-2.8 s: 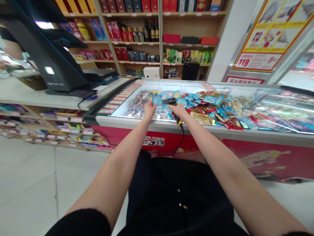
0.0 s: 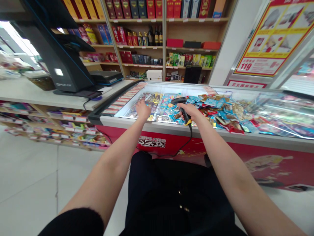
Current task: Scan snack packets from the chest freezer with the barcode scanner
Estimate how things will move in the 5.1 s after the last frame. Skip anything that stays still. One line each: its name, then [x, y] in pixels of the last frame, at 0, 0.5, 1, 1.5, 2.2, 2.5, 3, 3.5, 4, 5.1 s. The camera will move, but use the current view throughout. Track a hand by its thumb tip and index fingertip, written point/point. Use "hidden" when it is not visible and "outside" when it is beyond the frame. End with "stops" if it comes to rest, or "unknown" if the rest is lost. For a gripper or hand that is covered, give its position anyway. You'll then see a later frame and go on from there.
black and yellow barcode scanner: [182, 106] [187, 106] [180, 107] [179, 107] [178, 107] [178, 107] [179, 107] [183, 106] [183, 106] [191, 109]
light blue snack packet: hidden [171, 111] [164, 106] [161, 102] [161, 102] [161, 102] [161, 103] [148, 105] [143, 110] [142, 111]
left hand: [151, 108]/[148, 103] [176, 107]/[169, 106] [163, 108]/[162, 106] [159, 104]/[157, 103] [157, 105]/[156, 105] [157, 105]/[156, 105] [157, 105]/[156, 105] [143, 105]/[143, 103] [142, 113]/[141, 111] [174, 111]/[167, 108]
right hand: [177, 105]/[179, 108] [182, 105]/[183, 109] [175, 107]/[177, 110] [174, 107]/[176, 111] [173, 109]/[175, 112] [173, 110]/[176, 112] [175, 109]/[177, 111] [178, 106]/[180, 109] [178, 107]/[180, 109] [186, 108]/[188, 112]

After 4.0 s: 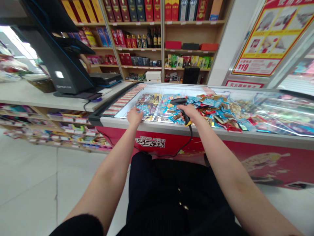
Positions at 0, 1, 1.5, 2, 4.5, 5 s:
black and yellow barcode scanner: [182, 106] [190, 108] [187, 109] [182, 110] [188, 108] [194, 110]
blue and brown snack packet: hidden [170, 113] [166, 111] [167, 110] [141, 104] [137, 111]
left hand: [142, 113]/[140, 112] [173, 111]/[166, 109] [167, 111]/[163, 108] [165, 109]/[160, 108] [137, 103]/[135, 103] [138, 107]/[135, 105]
right hand: [177, 107]/[179, 109] [185, 108]/[187, 112] [182, 109]/[184, 112] [177, 111]/[180, 113] [183, 109]/[185, 111] [188, 108]/[191, 112]

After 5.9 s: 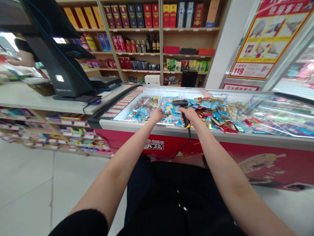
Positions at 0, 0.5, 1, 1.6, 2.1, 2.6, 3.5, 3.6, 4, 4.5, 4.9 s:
black and yellow barcode scanner: [183, 108] [175, 109] [174, 110] [176, 109] [180, 109] [183, 109] [191, 111] [190, 111] [185, 112] [182, 113] [183, 113]
blue and brown snack packet: [166, 115] [159, 108] [160, 108] [157, 108] [137, 111] [138, 113] stops
light blue snack packet: hidden hidden hidden hidden hidden hidden [177, 109] [176, 108] [169, 105] stops
left hand: [166, 117]/[163, 114] [157, 111]/[155, 109] [157, 111]/[156, 109] [156, 111]/[154, 109] [136, 109]/[133, 109] [144, 108]/[142, 107] [177, 112]/[175, 112] [176, 111]/[174, 111] [169, 109]/[164, 110] stops
right hand: [178, 109]/[181, 112] [170, 111]/[173, 113] [169, 112]/[172, 114] [171, 110]/[174, 113] [176, 109]/[178, 112] [179, 110]/[181, 112] [186, 111]/[189, 115] [186, 112]/[188, 115] [179, 112]/[183, 115] stops

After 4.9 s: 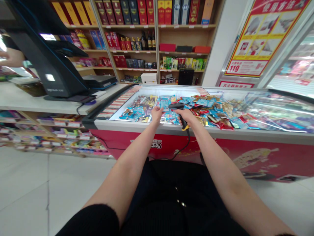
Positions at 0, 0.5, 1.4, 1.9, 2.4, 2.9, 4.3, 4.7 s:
black and yellow barcode scanner: [180, 111] [180, 110] [182, 110] [188, 111] [187, 111] [180, 113] [178, 116] [177, 116]
light blue snack packet: [164, 104] [162, 104] [137, 115] stops
light blue snack packet: hidden hidden hidden [169, 110] [165, 108] [161, 107] [161, 109] [161, 109]
left hand: [164, 108]/[160, 109] [162, 108]/[159, 109] [148, 112]/[146, 109] [176, 111]/[169, 108] [165, 109]/[160, 106] [159, 108]/[156, 112] [158, 109]/[158, 110] unknown
right hand: [175, 111]/[178, 114] [174, 111]/[178, 113] [177, 110]/[180, 113] [183, 110]/[185, 114] [182, 111]/[184, 114] [173, 113]/[178, 115] [173, 117]/[176, 119] [173, 117]/[176, 120]

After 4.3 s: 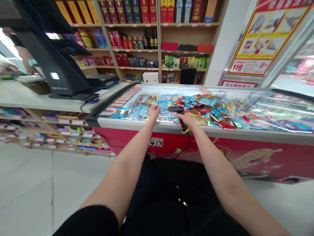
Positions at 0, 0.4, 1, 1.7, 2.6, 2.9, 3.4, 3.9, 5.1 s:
black and yellow barcode scanner: [180, 115] [179, 115] [180, 114] [187, 113] [196, 112] [194, 112] [177, 112] [177, 111] [191, 107]
light blue snack packet: [163, 108] [163, 108] [163, 108] hidden [139, 112] [139, 112] [139, 112] [139, 112] hidden
light blue snack packet: hidden hidden hidden hidden [179, 116] [173, 114] [166, 110] [166, 109] [149, 104]
right hand: [175, 116]/[178, 118] [175, 116]/[178, 118] [176, 115]/[179, 118] [183, 112]/[184, 115] [193, 111]/[193, 113] [190, 111]/[191, 114] [174, 111]/[176, 114] [173, 110]/[174, 113] [189, 106]/[188, 108]

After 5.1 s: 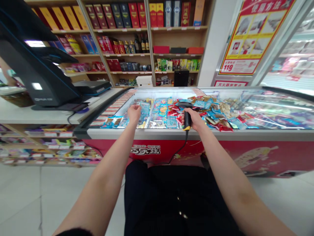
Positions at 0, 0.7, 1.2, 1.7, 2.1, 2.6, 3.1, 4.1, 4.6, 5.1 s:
black and yellow barcode scanner: [186, 111] [196, 112] [194, 105] [179, 92] [178, 96] stops
light blue snack packet: [143, 110] [136, 117] [136, 117] [136, 117] [136, 117] [136, 117] [136, 117] [136, 117] hidden hidden
light blue snack packet: hidden hidden [169, 109] [164, 100] [163, 96] [164, 96] [164, 96] [164, 97] [155, 102] [146, 108]
left hand: [140, 108]/[140, 107] [190, 121]/[183, 111] [178, 107]/[172, 103] [166, 100]/[161, 100] [162, 96]/[159, 97] [163, 97]/[160, 97] [163, 96]/[160, 97] [162, 98]/[160, 97] [149, 97]/[147, 98] [161, 100]/[159, 101]
right hand: [184, 110]/[184, 112] [192, 112]/[194, 116] [190, 102]/[190, 105] [178, 89]/[176, 93] [175, 92]/[176, 97] stops

